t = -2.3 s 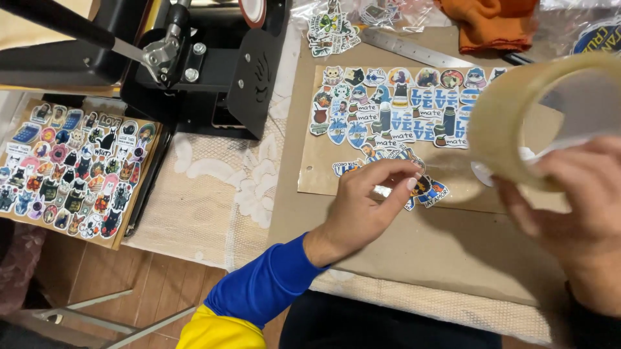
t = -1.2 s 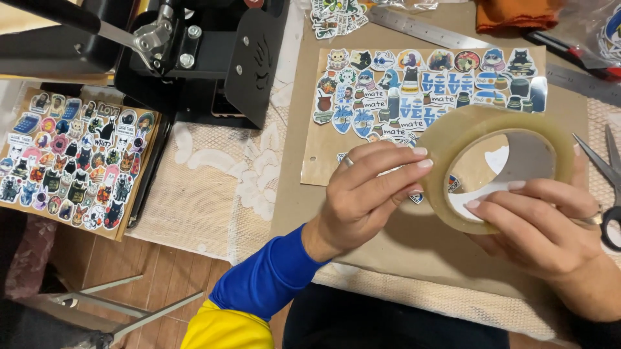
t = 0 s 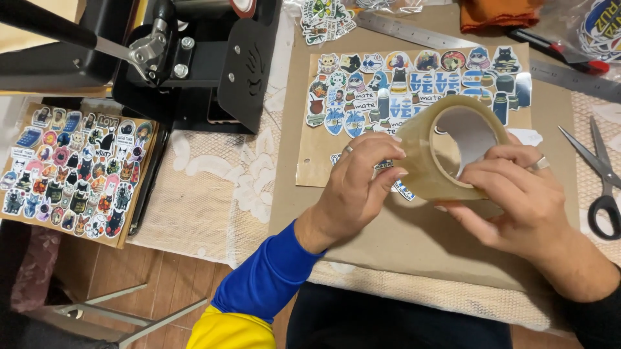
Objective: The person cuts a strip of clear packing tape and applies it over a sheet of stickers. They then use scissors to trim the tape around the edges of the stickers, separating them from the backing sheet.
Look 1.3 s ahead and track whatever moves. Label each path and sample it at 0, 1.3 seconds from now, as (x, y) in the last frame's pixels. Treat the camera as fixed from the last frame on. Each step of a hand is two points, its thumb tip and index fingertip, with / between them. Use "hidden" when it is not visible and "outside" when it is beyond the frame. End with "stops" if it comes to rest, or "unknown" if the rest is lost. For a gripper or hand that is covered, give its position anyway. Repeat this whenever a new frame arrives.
roll of clear packing tape: (452, 147) (473, 171)
left hand: (400, 170)/(398, 153) (414, 141)/(443, 142)
right hand: (439, 199)/(465, 177) (439, 196)/(491, 188)

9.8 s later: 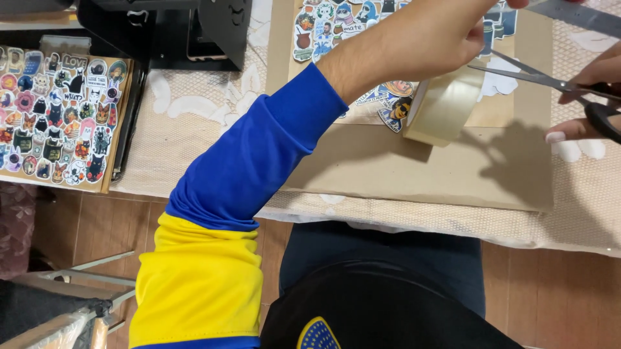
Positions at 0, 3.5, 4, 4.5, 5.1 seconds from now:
black-handled scissors: (568, 88) hidden hidden (538, 101) (473, 125)
short strip of clear tape: hidden hidden hidden (150, 2) (344, 3)
short strip of clear tape: hidden hidden hidden (190, 3) (383, 16)
left hand: (470, 31)/(517, 10) (199, 42)/outside (191, 39)/outside (260, 122)/(148, 7) (387, 163)/(341, 15)

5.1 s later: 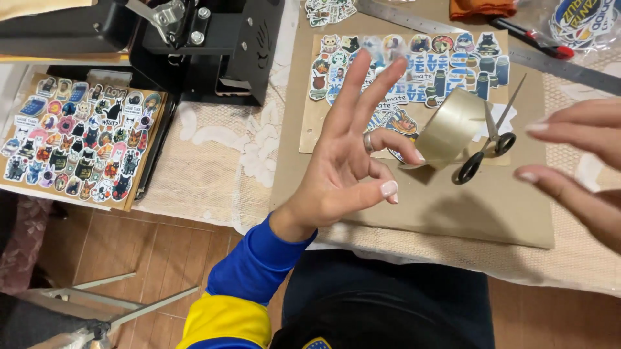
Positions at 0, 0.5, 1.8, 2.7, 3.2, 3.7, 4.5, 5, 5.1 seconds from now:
short strip of clear tape: (367, 54) (286, 74) (227, 80) (218, 80) stops
short strip of clear tape: (396, 64) (291, 70) (183, 127) (252, 128) (256, 132) (242, 139) (224, 47) (223, 57) (221, 56)
left hand: (397, 181)/(362, 62) (339, 182)/(264, 92) (207, 188)/(146, 142) (248, 177)/(216, 145) (223, 130)/(218, 129) (199, 136)/(195, 138) (130, 165)/(125, 163) (136, 164)/(129, 164) (135, 164)/(128, 164)
right hand: (524, 176)/(535, 124) (387, 148)/(398, 146) (240, 65)/(257, 44) (286, 131)/(292, 134) (281, 137)/(289, 139) (260, 146)/(267, 147) (229, 38)/(252, 51) (231, 45)/(258, 49) (229, 44)/(255, 51)

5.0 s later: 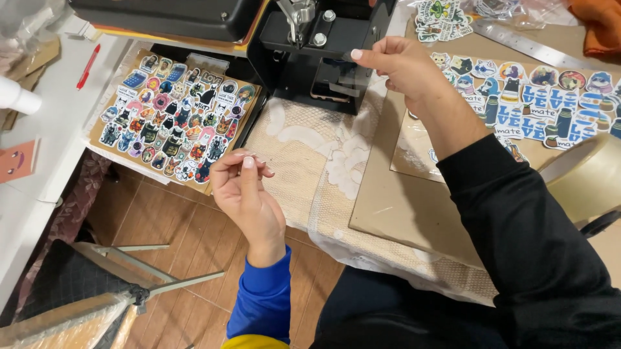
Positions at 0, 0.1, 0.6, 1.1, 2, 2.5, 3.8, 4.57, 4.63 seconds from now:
orange cloth: (600, 25) (600, 25) (600, 25) (600, 25) (600, 25) (600, 25) (600, 25) (600, 25) outside
short strip of clear tape: (342, 64) (340, 63) (360, 51) (359, 51) (346, 61) (353, 57) (358, 56) (368, 53) (368, 53)
left hand: (248, 159)/(243, 159) (248, 160)/(242, 159) (261, 158)/(252, 156) (261, 160)/(252, 159) (255, 161)/(248, 160) (264, 162)/(256, 159) (305, 117)/(303, 109) (316, 139)/(316, 133) (316, 139)/(317, 132)
right hand: (353, 53)/(381, 62) (352, 53)/(376, 63) (371, 37)/(377, 59) (366, 38)/(378, 56) (354, 50)/(372, 62) (365, 42)/(389, 63) (361, 34)/(378, 38) (593, 1)/outside (582, 6)/outside

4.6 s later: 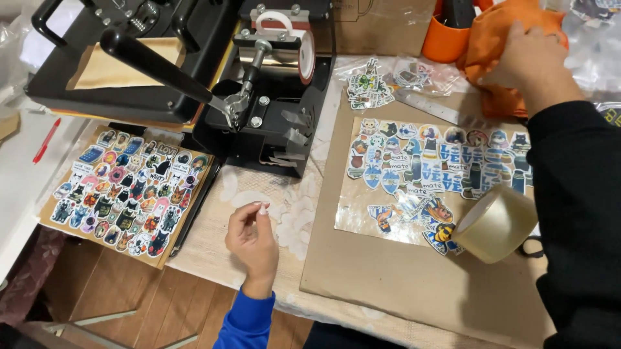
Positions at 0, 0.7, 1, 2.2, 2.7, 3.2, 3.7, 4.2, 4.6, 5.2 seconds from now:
roll of clear packing tape: (496, 224) (496, 224) (496, 224) (496, 224) (496, 224) (496, 224) (496, 224) (490, 221) (504, 231) (495, 236)
black-handled scissors: (532, 246) (532, 246) (532, 246) (532, 246) (532, 246) (574, 238) (594, 245) outside stops
orange cloth: (506, 58) (505, 52) (485, 69) (340, 190) (233, 182) (229, 193) (244, 200) stops
left hand: (261, 209)/(260, 203) (265, 204)/(269, 199) (313, 211)/(282, 185) (326, 246)/(358, 223) (259, 215)/(243, 182) (276, 210)/(275, 198) (503, 166)/(507, 161) (494, 209)/(503, 164) (514, 243)/(530, 209) (517, 230)/(513, 226)
right hand: (480, 76)/(523, 25) (544, 26)/(557, 15) unknown

